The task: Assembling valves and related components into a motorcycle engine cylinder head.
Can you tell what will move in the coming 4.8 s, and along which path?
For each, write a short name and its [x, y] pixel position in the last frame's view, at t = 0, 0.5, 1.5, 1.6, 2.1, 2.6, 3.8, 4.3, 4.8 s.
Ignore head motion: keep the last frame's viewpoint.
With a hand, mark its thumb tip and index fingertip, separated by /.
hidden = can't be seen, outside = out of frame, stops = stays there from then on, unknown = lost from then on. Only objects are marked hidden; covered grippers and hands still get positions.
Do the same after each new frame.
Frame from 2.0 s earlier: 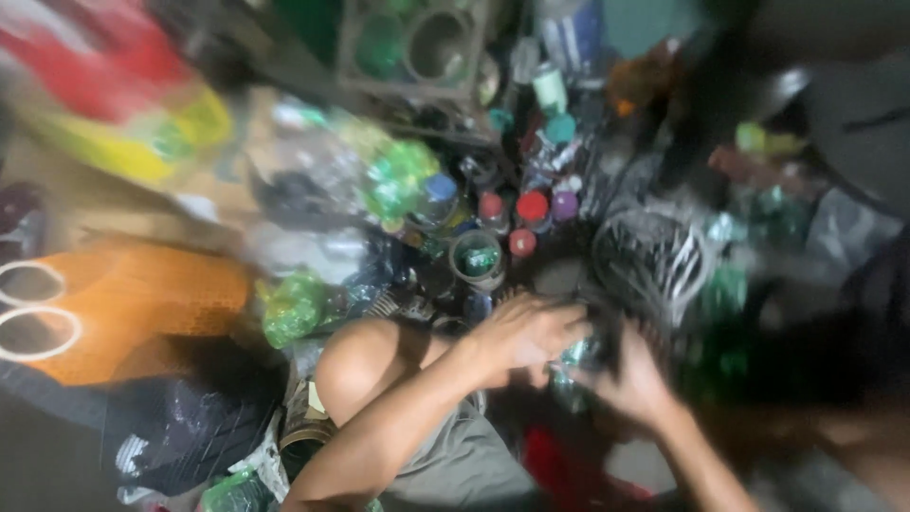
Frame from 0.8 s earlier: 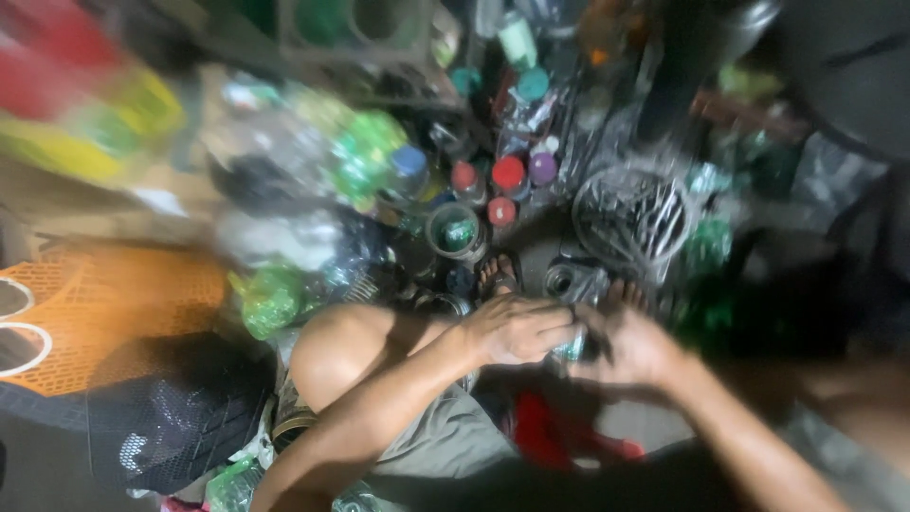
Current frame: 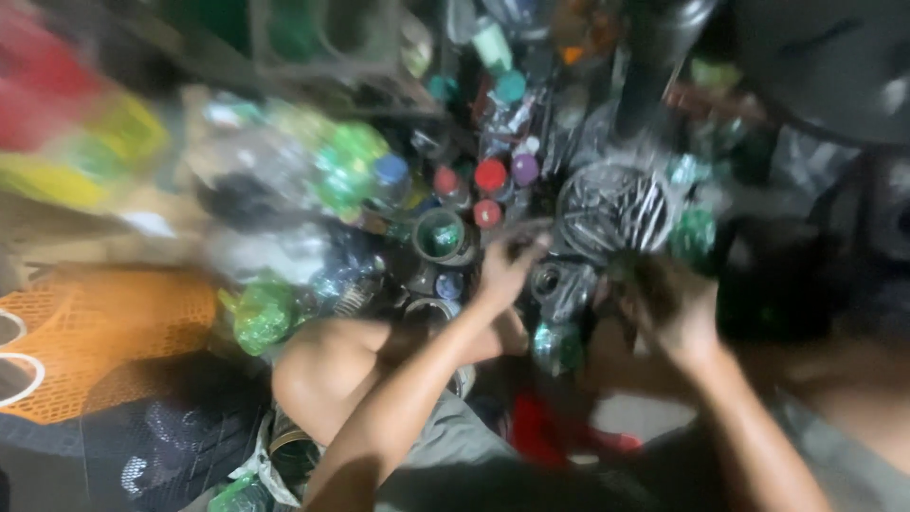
finned aluminum cylinder head: [563, 287] [563, 285] [531, 303] [529, 302] [525, 298] [509, 296] [498, 298] [494, 300] [491, 296]
left hand: [551, 245]/[543, 240] [584, 296]/[544, 263] [509, 284]/[492, 254] [509, 288]/[487, 255] [520, 295]/[477, 246] [506, 305]/[464, 251] [505, 302]/[457, 252] [499, 299]/[455, 250] [498, 300]/[460, 249]
right hand: [623, 285]/[625, 256] [651, 274]/[656, 265] [565, 336]/[553, 322] [563, 337]/[553, 321] [556, 333]/[548, 318] [549, 330]/[545, 315] [528, 331]/[523, 327] [537, 317]/[544, 305] [537, 328]/[539, 314]

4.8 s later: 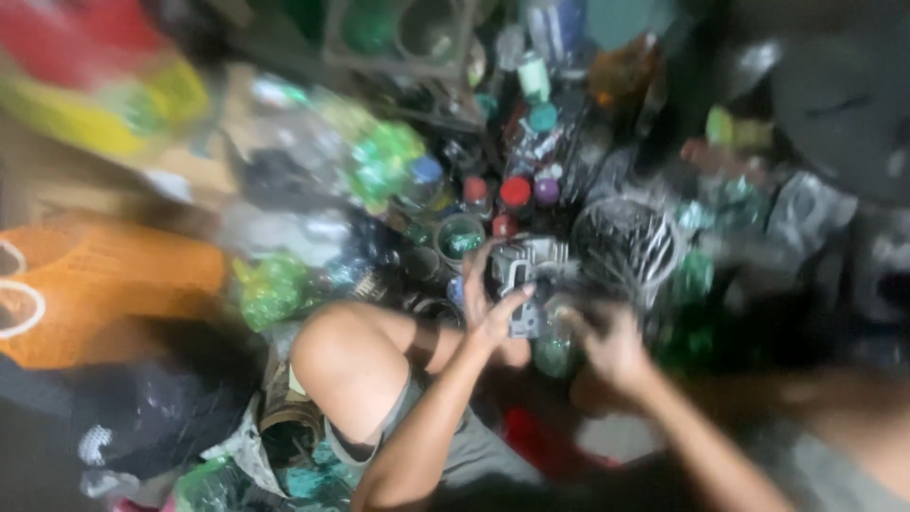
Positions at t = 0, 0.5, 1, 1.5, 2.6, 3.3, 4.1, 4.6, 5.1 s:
finned aluminum cylinder head: [533, 282] [536, 283] [535, 281] [536, 282] [549, 284] [551, 286] [567, 298] [573, 287] [573, 292]
left hand: [533, 290]/[501, 241] [540, 298]/[511, 241] [543, 290]/[509, 237] [539, 290]/[507, 238] [552, 304]/[530, 250] [557, 289]/[529, 249] [578, 285]/[548, 270] [590, 322]/[572, 246] [584, 318]/[564, 255]
right hand: [563, 324]/[564, 312] [571, 331]/[553, 308] [559, 304]/[554, 292] [557, 299]/[557, 294] [578, 320]/[560, 309] [561, 298]/[563, 293] [574, 301]/[581, 292] [582, 311]/[609, 291] [575, 316]/[601, 289]

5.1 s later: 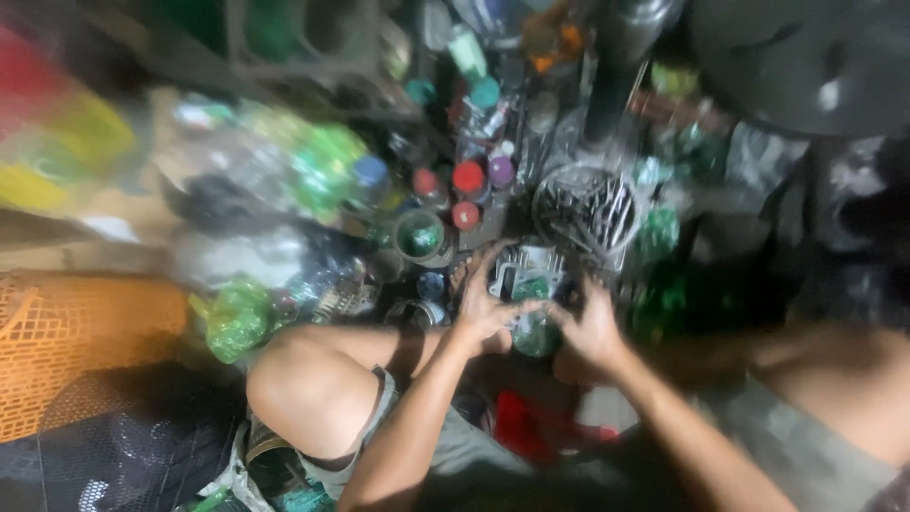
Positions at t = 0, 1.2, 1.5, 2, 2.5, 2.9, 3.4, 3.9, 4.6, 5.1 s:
finned aluminum cylinder head: [530, 279] [548, 270] [571, 297] [630, 300] [642, 292] [638, 298] stops
pale green plastic bag of parts: [535, 336] [535, 336] [535, 336] [548, 328] [542, 328] [523, 319] [402, 202] [289, 169] [183, 72] [257, 17]
left hand: [541, 307]/[513, 243] [548, 255]/[510, 234] [554, 240]/[547, 238] [553, 325]/[538, 312] [533, 324]/[536, 307] [504, 314]/[507, 313] [391, 191]/[398, 174] [285, 169]/[279, 147] [185, 87]/[161, 73] [282, 51]/[288, 61]
right hand: [532, 305]/[555, 273] [537, 270]/[565, 255] [561, 278]/[596, 246] [605, 308]/[649, 275] [608, 299]/[615, 279] [569, 319]/[583, 295] [567, 331]/[566, 314] [488, 247]/[510, 217] [298, 97]/[300, 70] [532, 228]/[541, 217]

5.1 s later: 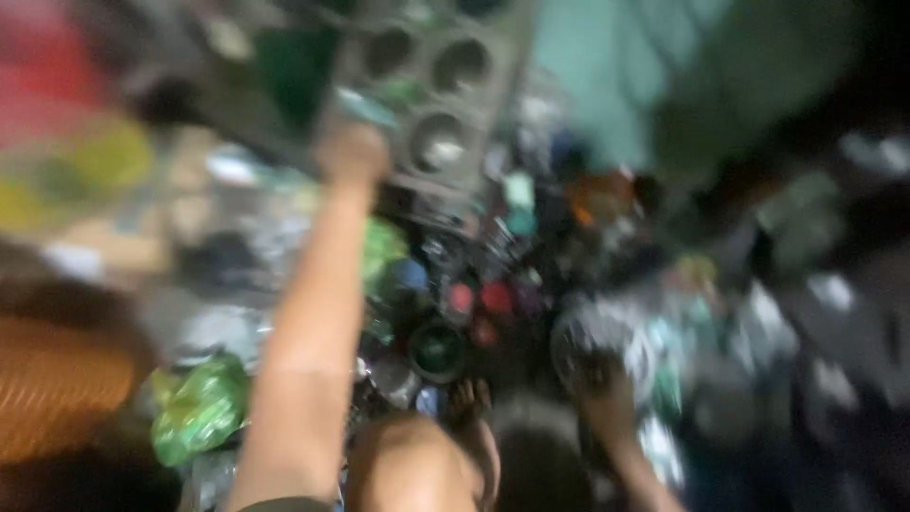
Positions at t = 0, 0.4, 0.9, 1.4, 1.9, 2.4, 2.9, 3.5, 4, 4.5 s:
finned aluminum cylinder head: [660, 448] [660, 448] [660, 448] [659, 460] [660, 481] [688, 491] [657, 473] [594, 427] [663, 489] [629, 475]
pale green plastic bag of parts: [364, 114] [366, 134] stops
small green plastic packet: hidden hidden hidden hidden hidden [660, 465] [629, 436] [727, 451] hidden hidden
left hand: [374, 147]/[373, 156] [448, 213]/[424, 175] [625, 509]/[614, 473] [603, 511]/[586, 482] [672, 483]/[589, 427] [674, 478]/[581, 382] [652, 465]/[575, 382] [584, 418]/[521, 349] [638, 494]/[591, 389] [631, 461]/[574, 394]
right hand: [581, 372]/[589, 362] [723, 474]/[736, 471] [641, 455]/[678, 449] [653, 472]/[665, 467] [660, 459]/[652, 456] [661, 491]/[673, 494] [622, 495]/[627, 477] [691, 488]/[684, 492] outside/[657, 495] [629, 477]/[623, 467]

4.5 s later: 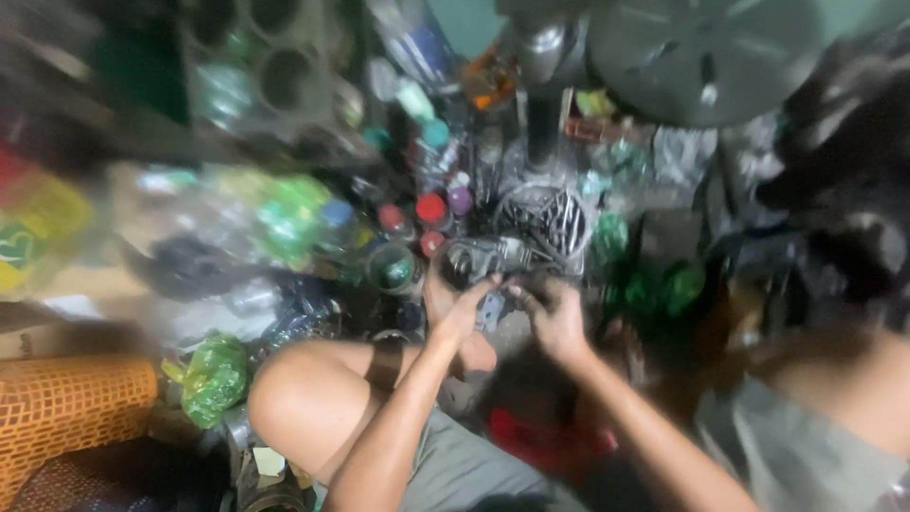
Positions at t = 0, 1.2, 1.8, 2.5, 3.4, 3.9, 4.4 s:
finned aluminum cylinder head: [485, 277] [488, 284] [490, 288] [488, 294] [499, 307] [504, 304] [526, 291]
left hand: [501, 272]/[454, 242] [501, 274]/[470, 258] [496, 266]/[487, 261] [499, 283]/[496, 291] [511, 291]/[471, 288] [529, 295]/[514, 291] [538, 288]/[508, 272]
right hand: [511, 288]/[507, 283] [506, 297]/[504, 291] [507, 294]/[509, 291] [507, 298]/[509, 298] [524, 320]/[524, 315] [534, 320]/[538, 318] [556, 330]/[558, 329]

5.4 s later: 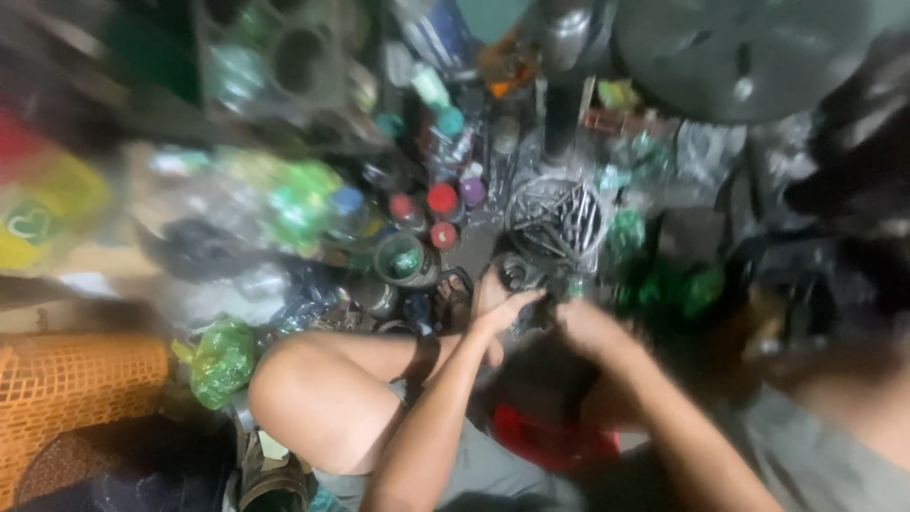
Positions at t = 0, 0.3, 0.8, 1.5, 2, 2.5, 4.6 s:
finned aluminum cylinder head: [526, 289] [525, 286] [533, 283] [484, 277] [500, 276] [493, 258] [475, 255]
left hand: [545, 279]/[513, 263] [533, 280]/[521, 286] [530, 274]/[512, 277] [501, 265]/[477, 262] [483, 265]/[485, 264] [462, 226]/[474, 243] [436, 228]/[461, 238]
right hand: [557, 330]/[558, 326] [547, 305]/[547, 305] [545, 298]/[544, 292] [561, 342]/[568, 337] [550, 271]/[546, 278] [519, 284]/[529, 263] [610, 267]/[600, 255]

